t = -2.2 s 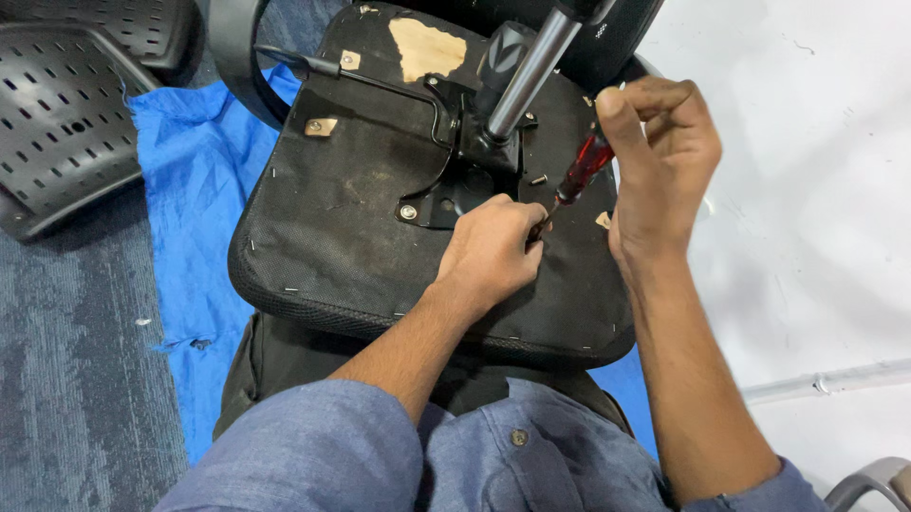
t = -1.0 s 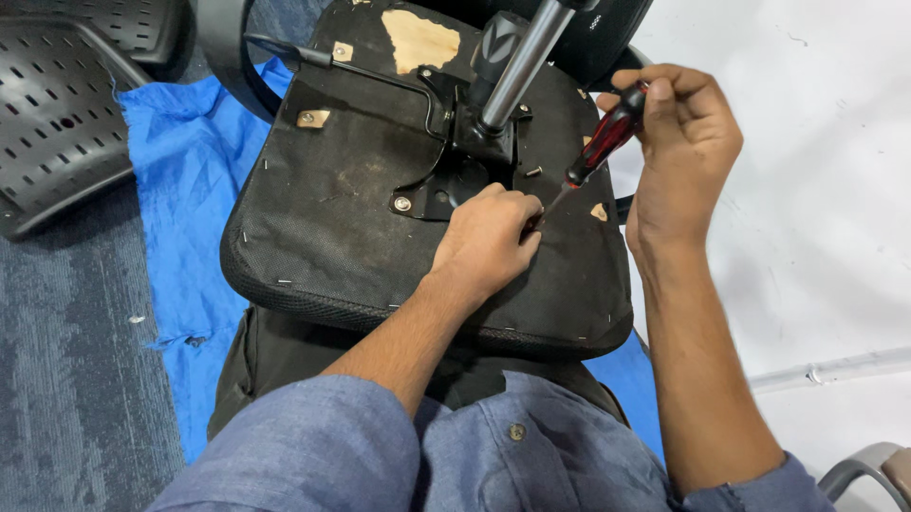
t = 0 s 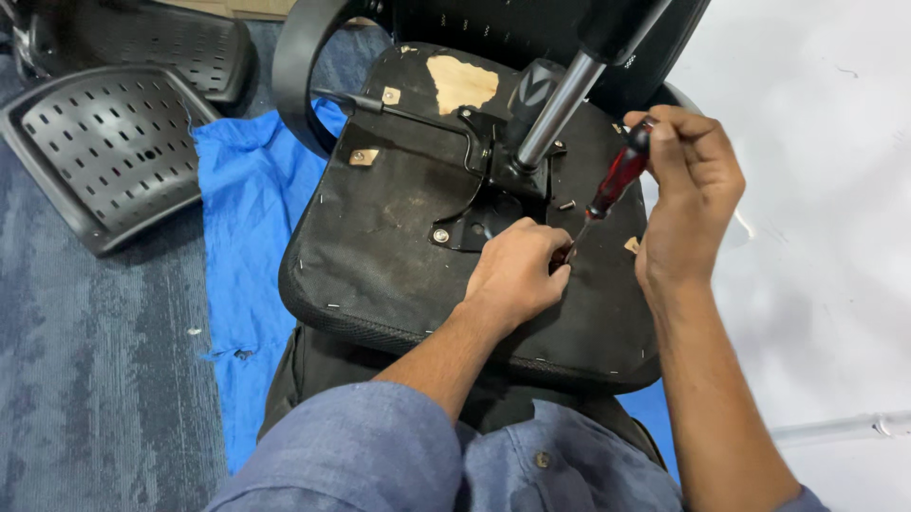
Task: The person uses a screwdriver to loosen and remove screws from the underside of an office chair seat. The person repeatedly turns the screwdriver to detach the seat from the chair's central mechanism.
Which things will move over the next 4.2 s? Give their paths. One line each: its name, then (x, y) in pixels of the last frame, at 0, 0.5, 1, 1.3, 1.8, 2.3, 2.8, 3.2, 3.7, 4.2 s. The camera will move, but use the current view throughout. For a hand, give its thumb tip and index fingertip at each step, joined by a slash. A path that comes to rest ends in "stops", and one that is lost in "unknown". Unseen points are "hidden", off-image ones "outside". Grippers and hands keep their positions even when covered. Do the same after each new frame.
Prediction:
red and black screwdriver: (615, 181) (612, 188) (617, 187) (621, 184) (619, 182) (623, 186) (632, 193) (625, 187) stops
right hand: (660, 130)/(652, 126) (650, 138)/(643, 142) (650, 126)/(648, 129) (658, 131)/(664, 124) (663, 132)/(661, 125) (666, 132)/(677, 118) (683, 124)/(684, 136) (674, 123)/(668, 124) (674, 126)/(665, 128) (666, 135)/(659, 136)

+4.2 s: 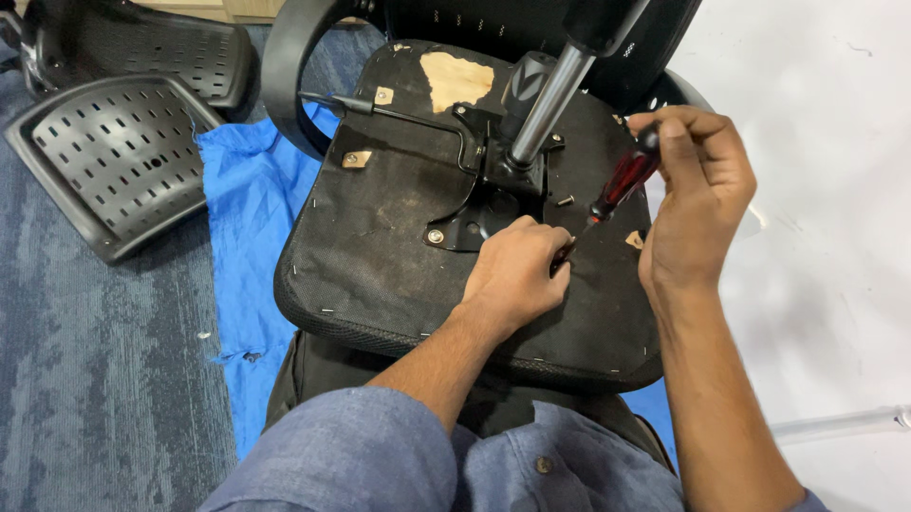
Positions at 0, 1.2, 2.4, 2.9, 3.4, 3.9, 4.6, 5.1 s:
right hand: (664, 129)/(657, 130) (664, 137)/(663, 125) (653, 119)/(662, 121) (659, 127)/(659, 122) (655, 128)/(661, 120) (673, 119)/(670, 116) (646, 115)/(657, 117) (647, 114)/(661, 117)

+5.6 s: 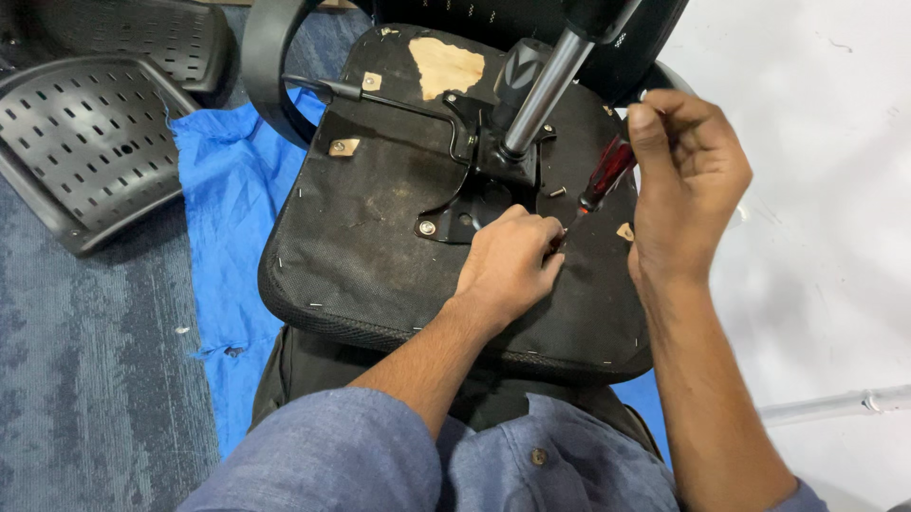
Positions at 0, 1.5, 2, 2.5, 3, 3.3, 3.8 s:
right hand: (639, 111)/(642, 106) (646, 107)/(654, 96) (651, 125)/(659, 117) (660, 121)/(660, 114) (659, 108)/(657, 113) (637, 115)/(659, 113) (648, 111)/(661, 117)

